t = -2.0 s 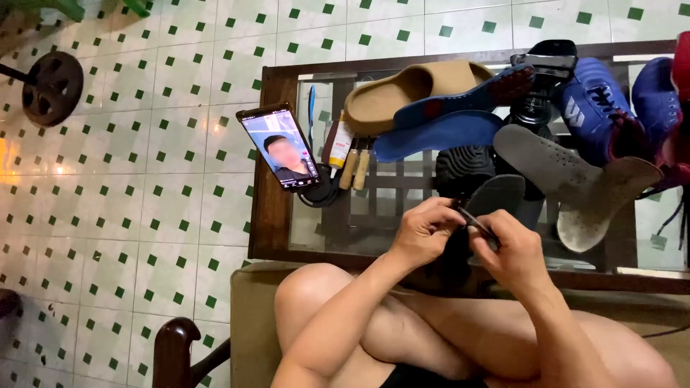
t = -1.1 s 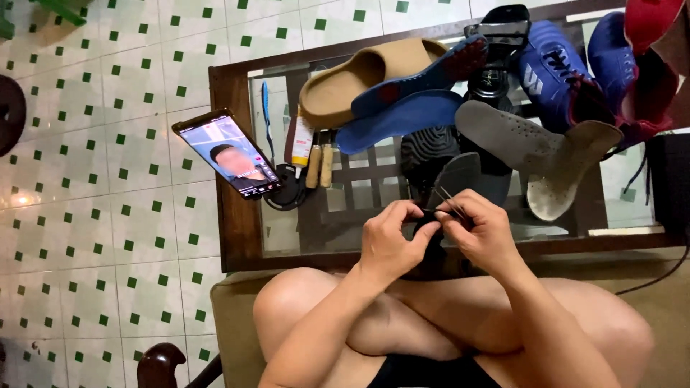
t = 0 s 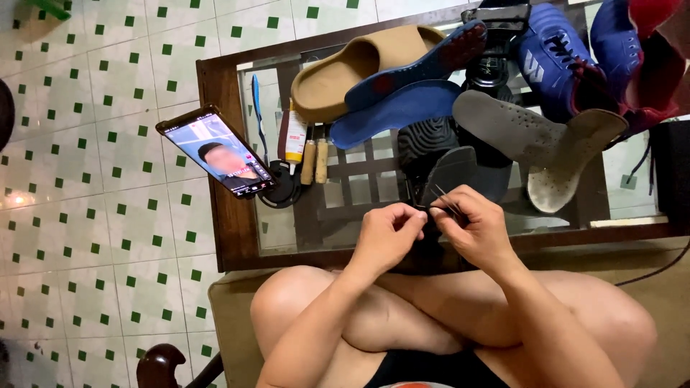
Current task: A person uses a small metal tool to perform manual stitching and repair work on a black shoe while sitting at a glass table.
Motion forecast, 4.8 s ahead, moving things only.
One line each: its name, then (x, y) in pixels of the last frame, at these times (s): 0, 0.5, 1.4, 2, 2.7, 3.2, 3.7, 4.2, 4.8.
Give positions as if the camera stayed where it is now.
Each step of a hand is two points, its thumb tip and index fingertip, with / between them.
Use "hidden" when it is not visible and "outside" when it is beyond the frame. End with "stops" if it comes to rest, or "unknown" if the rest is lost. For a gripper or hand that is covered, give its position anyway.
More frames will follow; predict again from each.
black heeled sandal: (440, 203) (439, 205) (439, 213) (437, 213) (436, 217) (437, 218) (437, 216) (434, 213) (435, 211)
metal tweezers: (453, 205) (453, 201) (447, 190) (446, 190) (441, 192) (442, 191) (440, 192) (438, 193) (441, 203)
left hand: (421, 216)/(425, 222) (418, 218)/(424, 225) (423, 217)/(427, 223) (422, 217)/(417, 226) (416, 222)/(414, 230) (421, 221)/(417, 227) (419, 212)/(419, 209) (416, 200)/(411, 206) (418, 195)/(407, 200)
right hand: (434, 209)/(432, 208) (434, 212)/(433, 213) (435, 209)/(434, 213) (436, 206)/(435, 211) (434, 210)/(431, 212) (437, 204)/(433, 211) (434, 209)/(430, 217) (433, 210)/(429, 215) (454, 211)/(450, 210)

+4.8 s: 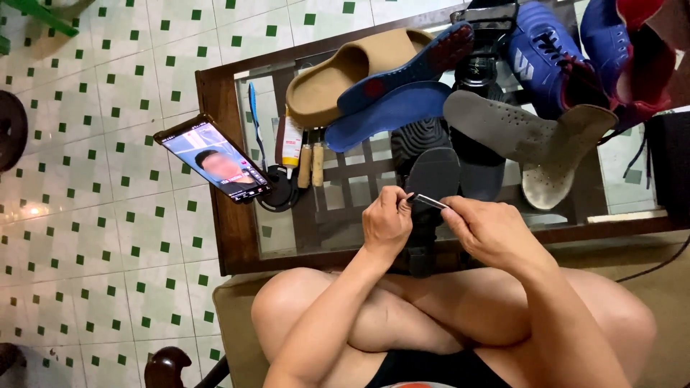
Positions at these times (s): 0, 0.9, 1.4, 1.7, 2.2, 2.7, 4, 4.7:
black heeled sandal: (428, 210) (428, 210) (428, 211) (431, 212) (432, 212) (434, 214) (442, 219) (435, 221)
metal tweezers: (433, 203) (431, 202) (432, 201) (432, 200) (431, 199) (440, 204) (478, 162) (582, 251)
left hand: (411, 195)/(401, 201) (412, 195)/(401, 199) (412, 195)/(402, 200) (411, 197)/(407, 201) (417, 198)/(412, 203) (418, 199)/(416, 207) (427, 221)/(425, 222) (419, 212)/(413, 215)
right hand: (446, 209)/(443, 209) (444, 211)/(448, 208) (446, 209)/(450, 206) (443, 208)/(447, 205) (442, 207)/(446, 205) (455, 210)/(458, 211) (491, 172)/(497, 170) (598, 259)/(553, 253)

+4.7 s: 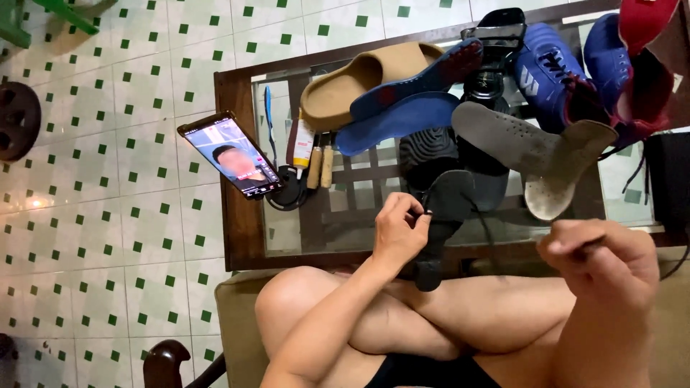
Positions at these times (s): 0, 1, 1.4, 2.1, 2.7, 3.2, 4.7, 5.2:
black heeled sandal: (440, 224) (441, 227) (439, 228) (437, 228) (436, 227) (436, 228) (437, 228) (458, 232)
metal tweezers: (582, 249) (468, 179) (467, 178) (467, 177) (466, 172) (473, 194) (476, 176) (505, 172)
left hand: (425, 214)/(419, 217) (421, 203)/(414, 202) (420, 202)/(417, 201) (373, 245)/(384, 232) (388, 214)/(388, 199) (418, 210)/(415, 209) (417, 218)/(414, 231) (437, 234)/(431, 243)
right hand: (597, 257)/(554, 251) (458, 192)/(458, 192) (457, 191)/(456, 191) (458, 190)/(458, 191) (458, 186)/(457, 188) (460, 194)/(464, 188) (447, 195)/(471, 171) (492, 181)/(489, 194)

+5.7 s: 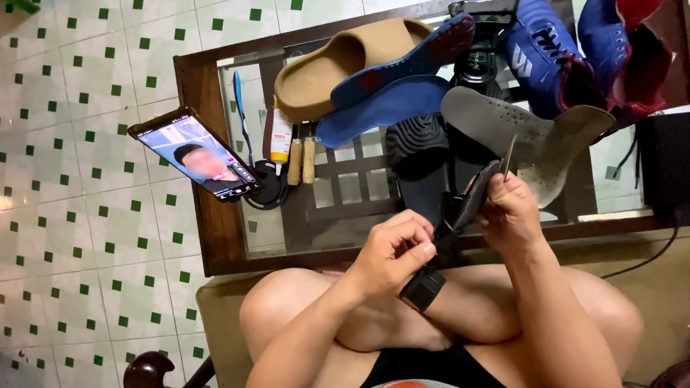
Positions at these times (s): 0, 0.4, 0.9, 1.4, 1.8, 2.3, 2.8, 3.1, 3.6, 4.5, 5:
black heeled sandal: (451, 232) (449, 229) (452, 228) (458, 235) (519, 251) (515, 253) (445, 242) (438, 226) (431, 208) (426, 208) (432, 211)
metal tweezers: (508, 161) (509, 158) (512, 157) (524, 171) (583, 162) (579, 162) (491, 173) (493, 171) (495, 172) (426, 210) (442, 197)
left hand: (433, 246)/(427, 255) (423, 245)/(415, 255) (426, 252)/(419, 260) (393, 234)/(404, 219) (431, 242)/(438, 228) (435, 241)/(438, 227) (446, 250)/(429, 220) (438, 230)/(418, 224) (408, 202)/(406, 206) (409, 204)/(407, 205) (414, 212)/(414, 213)
right hand: (496, 174)/(482, 185) (498, 169)/(488, 181) (500, 166)/(488, 179) (495, 190)/(503, 184) (564, 197)/(547, 190) (548, 189)/(539, 192) (476, 183)/(460, 190) (475, 170)/(469, 189) (471, 169)/(466, 173) (429, 202)/(430, 201) (435, 213)/(435, 213)

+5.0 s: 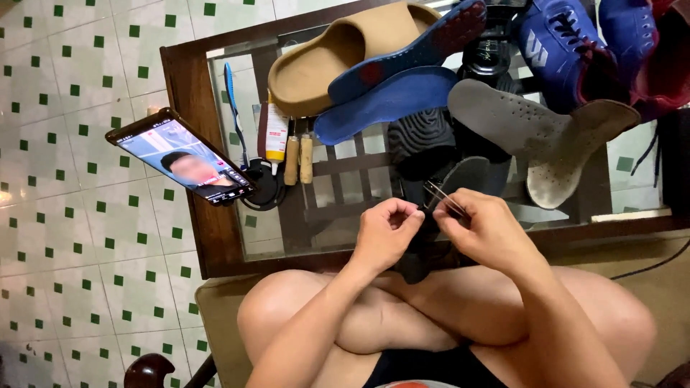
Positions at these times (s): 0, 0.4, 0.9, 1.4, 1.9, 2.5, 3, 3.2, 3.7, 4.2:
metal tweezers: (448, 202) (464, 190) (459, 191) (452, 193) (452, 193) (453, 193) (452, 187) (456, 184) (454, 191) (450, 192)
left hand: (418, 215)/(418, 216) (422, 219)/(421, 220) (421, 229)/(419, 230) (417, 213)/(423, 212) (420, 220)/(425, 214) (420, 220)/(420, 218) (418, 208)/(418, 199) (423, 213)/(425, 203) (416, 209)/(418, 198) (411, 208)/(408, 204)
right hand: (440, 218)/(440, 218) (446, 216)/(444, 220) (440, 218)/(440, 221) (430, 221)/(430, 221) (432, 220)/(432, 221) (436, 218)/(437, 220) (431, 210)/(431, 211) (435, 207)/(434, 208) (433, 214)/(434, 216) (426, 209)/(424, 210)

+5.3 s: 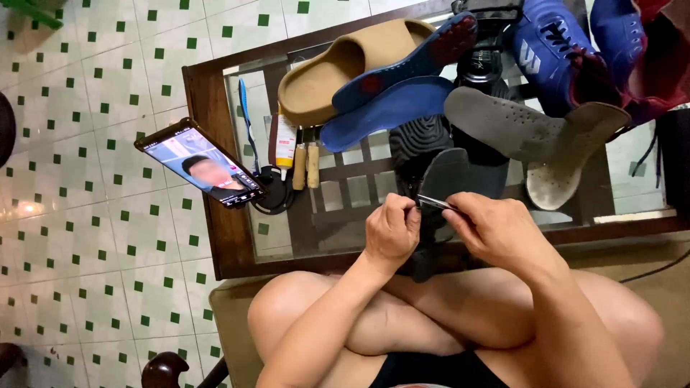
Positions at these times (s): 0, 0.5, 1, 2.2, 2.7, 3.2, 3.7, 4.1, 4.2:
black heeled sandal: (433, 212) (433, 209) (429, 209) (426, 212) (426, 210) (430, 209) (444, 223) (442, 218) (441, 218)
metal tweezers: (437, 203) (435, 197) (429, 200) (437, 203) (444, 201) (465, 175) (481, 183) stops
left hand: (414, 206)/(410, 205) (415, 199)/(412, 198) (413, 199)/(408, 195) (399, 193)/(396, 188) (412, 203)/(397, 186) (426, 215)/(419, 204) (398, 222)/(395, 210) (404, 237)/(403, 241) (402, 234)/(400, 241)
right hand: (451, 214)/(454, 212) (446, 204)/(448, 196) (444, 208)/(444, 200) (430, 204)/(427, 205) (434, 205)/(434, 211) (446, 188)/(444, 168) (446, 206)/(463, 206) (438, 208)/(447, 198) (437, 206)/(446, 198)

